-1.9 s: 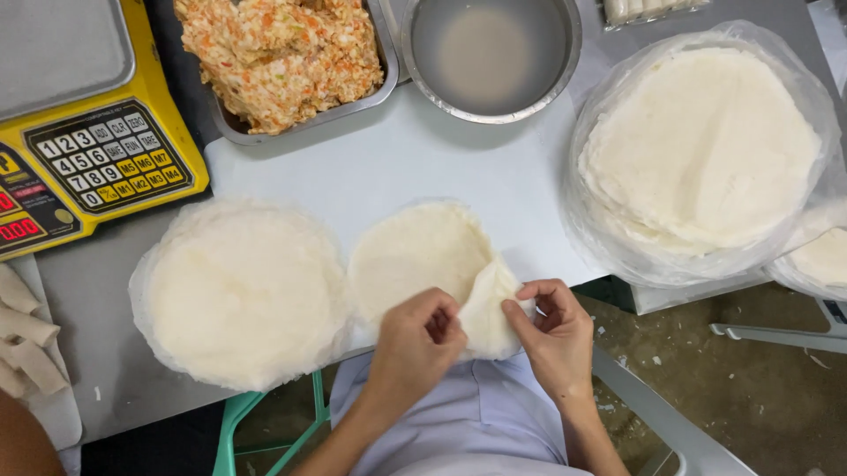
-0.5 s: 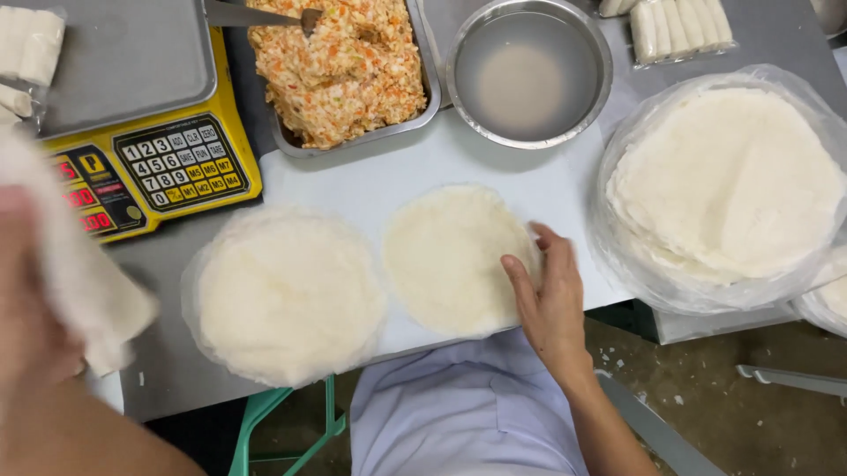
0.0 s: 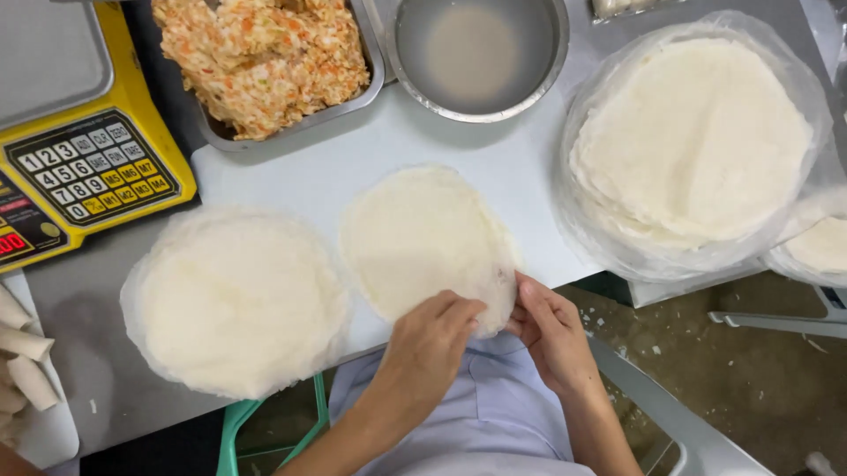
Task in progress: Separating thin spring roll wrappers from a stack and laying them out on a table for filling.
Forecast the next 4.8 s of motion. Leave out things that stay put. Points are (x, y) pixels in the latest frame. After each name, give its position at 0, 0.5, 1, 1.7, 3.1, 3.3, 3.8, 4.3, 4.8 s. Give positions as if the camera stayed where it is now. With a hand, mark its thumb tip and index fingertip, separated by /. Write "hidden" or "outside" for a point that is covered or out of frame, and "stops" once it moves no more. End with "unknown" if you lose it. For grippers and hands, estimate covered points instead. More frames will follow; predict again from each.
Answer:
small stack of round wrappers: (427, 249) (427, 248) (427, 248) (424, 246) (399, 232) stops
thin round wrapper: hidden hidden hidden hidden (454, 276) (461, 271) (361, 283) (233, 304) (233, 304)
thin round wrapper with small holes: hidden hidden hidden hidden hidden hidden (579, 296) (581, 295) (250, 309)
left hand: (476, 324)/(487, 311) (487, 320)/(493, 316) (486, 323)/(490, 308) (472, 302)/(468, 318) (419, 241)/(419, 244) (440, 248)/(445, 265) (226, 223)/(245, 235) (265, 297)/(248, 260) (145, 370)/(123, 329)
right hand: (526, 285)/(495, 278) (496, 323)/(497, 305) (498, 320)/(513, 310) (500, 308)/(507, 290) (535, 268)/(533, 267) (523, 268)/(522, 268) (656, 280)/(629, 266) (592, 275)/(572, 248) (260, 356)/(270, 277)

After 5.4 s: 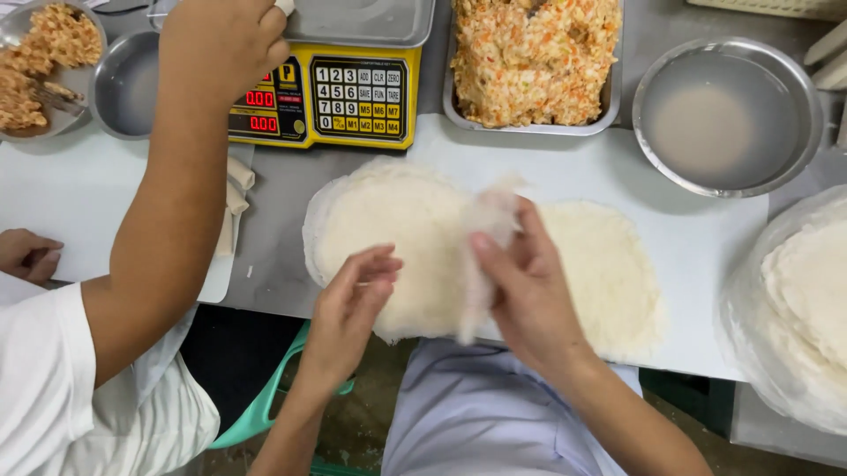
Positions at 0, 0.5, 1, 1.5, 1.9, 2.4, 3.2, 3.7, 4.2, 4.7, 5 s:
small stack of round wrappers: (596, 278) (596, 278) (596, 278) (596, 272) (591, 267) (589, 263) (595, 272) (605, 268) (601, 274) (605, 272) (612, 270)
thin round wrapper with small holes: (484, 258) (395, 255) stops
left hand: (392, 287)/(395, 250) (347, 259)/(306, 200) (526, 332)/(524, 292) (623, 353)/(624, 322) (627, 336)/(640, 317) (621, 328)/(625, 325) (582, 297)/(594, 290) (627, 341)/(654, 328) (628, 368)/(630, 347) (608, 318)/(613, 326) (614, 313)/(614, 324)
right hand: (483, 238)/(496, 207) (442, 275)/(460, 234) (625, 329)/(647, 293) (654, 332)/(649, 327) (655, 323)/(656, 302) (644, 331)/(632, 325) (639, 343)/(644, 336) (631, 355)/(632, 341) (641, 363)/(639, 361) (646, 365)/(643, 365) (638, 353)/(650, 343)

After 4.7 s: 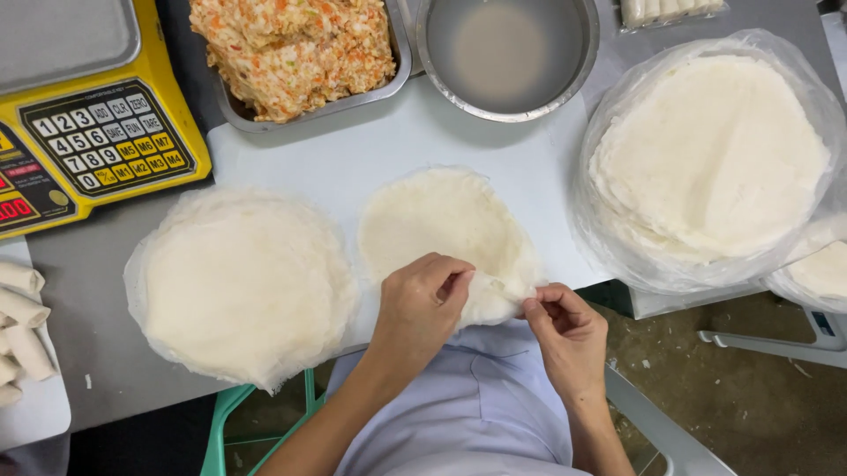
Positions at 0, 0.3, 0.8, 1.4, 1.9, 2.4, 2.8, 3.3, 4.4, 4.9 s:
small stack of round wrappers: (443, 238) (444, 236) (447, 238) (448, 236) (457, 237) (461, 238) (471, 252) (479, 252) (501, 257) (477, 241)
left hand: (469, 278)/(476, 284) (470, 273)/(475, 283) (483, 286)/(490, 294) (494, 302)/(479, 262) (452, 276)/(468, 249) (437, 259)/(451, 251) (464, 256)/(486, 239) (483, 249)/(477, 213) (442, 237)/(450, 232) (420, 212)/(419, 199)
right hand: (527, 302)/(525, 303) (511, 297)/(521, 282) (492, 301)/(508, 292) (504, 285)/(503, 291) (517, 288)/(517, 297) (502, 292)/(526, 272) (530, 271)/(557, 223) (522, 262)/(548, 230) (507, 297)/(592, 228) (523, 274)/(553, 231)

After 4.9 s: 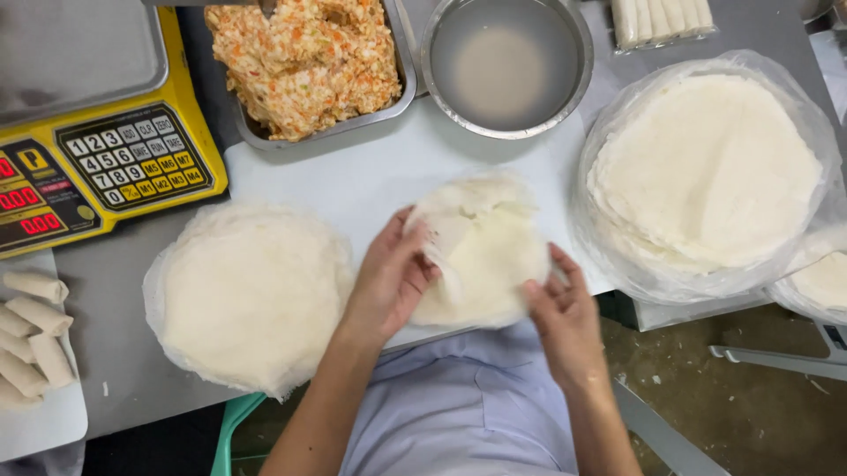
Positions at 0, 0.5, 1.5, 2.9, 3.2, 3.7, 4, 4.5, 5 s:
small stack of round wrappers: (479, 254) (482, 241) (485, 258) (485, 258) (485, 258) (485, 258) (485, 258) (472, 286) (451, 279)
thin round wrapper: hidden hidden (427, 234) hidden (305, 409) (167, 267) (240, 307) (247, 301) (247, 301)
left hand: (424, 225)/(423, 213) (460, 283)/(403, 231) (400, 180)/(399, 182) unknown
right hand: (524, 285)/(554, 244) (490, 297)/(565, 233) (456, 331)/(444, 288) (492, 369)/(474, 330) (360, 364)/(350, 280) (211, 259)/(196, 255) (322, 294)/(289, 308) (425, 238)/(419, 203) (498, 263)/(506, 244)

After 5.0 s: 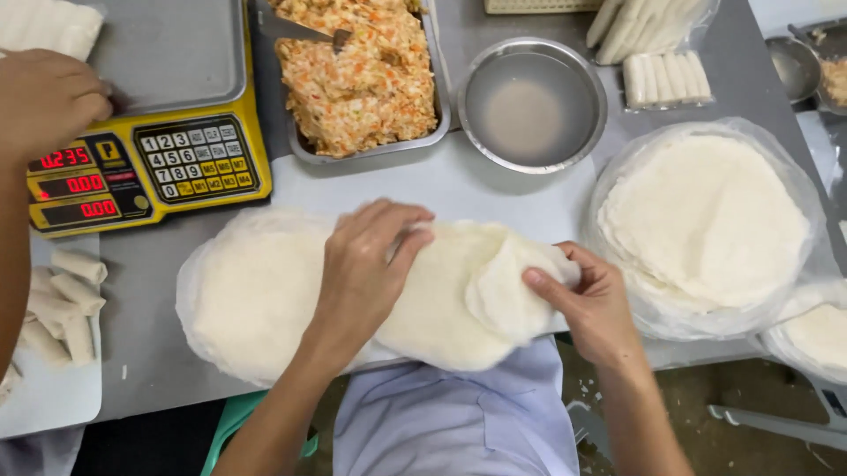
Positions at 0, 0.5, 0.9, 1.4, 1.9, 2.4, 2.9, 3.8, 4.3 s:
small stack of round wrappers: (470, 294) (461, 271) (474, 267) (492, 275) (492, 268) (481, 261) stops
thin round wrapper: (510, 284) (501, 287) (500, 293) (314, 269) (360, 208) (292, 295) stops
left hand: (439, 246)/(438, 220) (518, 285)/(498, 257) (499, 250)/(507, 258) (244, 208)/(274, 204) (436, 234)/(423, 229) (502, 320)/(505, 309) (520, 320)/(513, 321) (512, 301)/(499, 264) (472, 264)/(475, 263)
right hand: (517, 279)/(525, 262) (519, 300)/(525, 297) (542, 276)/(531, 284) (563, 266)/(560, 287) (541, 294)/(555, 269) (531, 319)/(523, 308) (519, 323)/(516, 315) (517, 298)/(518, 300) (537, 279)/(538, 277)

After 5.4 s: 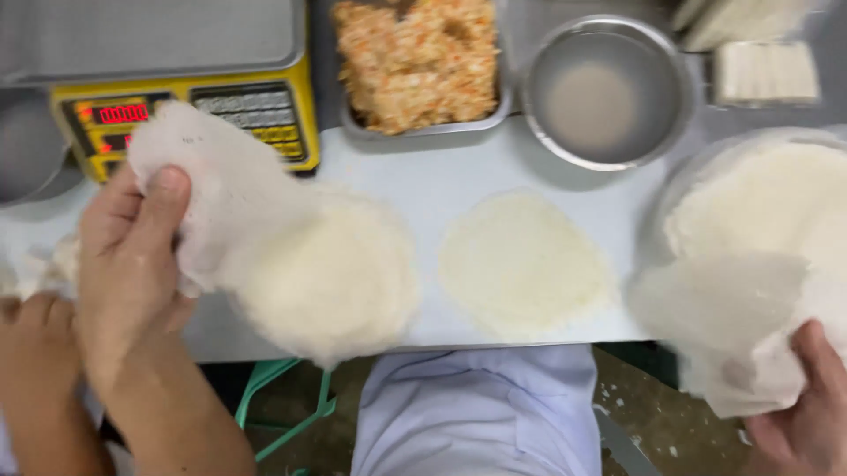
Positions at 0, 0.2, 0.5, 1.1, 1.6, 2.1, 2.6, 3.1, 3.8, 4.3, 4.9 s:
small stack of round wrappers: (524, 264) (524, 264) (524, 264) (524, 264) (524, 264) (521, 261) (524, 257) (523, 255) (522, 262) (549, 289) (547, 306)
thin round wrapper: (218, 198) (177, 167) (319, 268) hidden hidden hidden hidden hidden hidden hidden hidden
thin round wrapper: (728, 331) (701, 321) (578, 308) (329, 270) (319, 270) stops
left hand: (191, 176)/(211, 162) (91, 235)/(74, 217) (299, 326)/(290, 298) (273, 267)/(239, 214) (406, 274)/(378, 221) (559, 328)/(578, 297) (590, 313)/(580, 297) (580, 300)/(580, 311) (573, 289)/(560, 268) (543, 286)/(543, 280) (534, 265)/(533, 266)
right hand: (794, 320)/(764, 287) (729, 309)/(724, 294) (588, 316)/(578, 313) (393, 255)/(392, 226) (592, 293)/(616, 267) (601, 301)/(601, 297) (585, 318)/(588, 309) (586, 323)/(585, 316) (587, 318)/(587, 322) (598, 292)/(607, 279) (592, 296)/(594, 289)

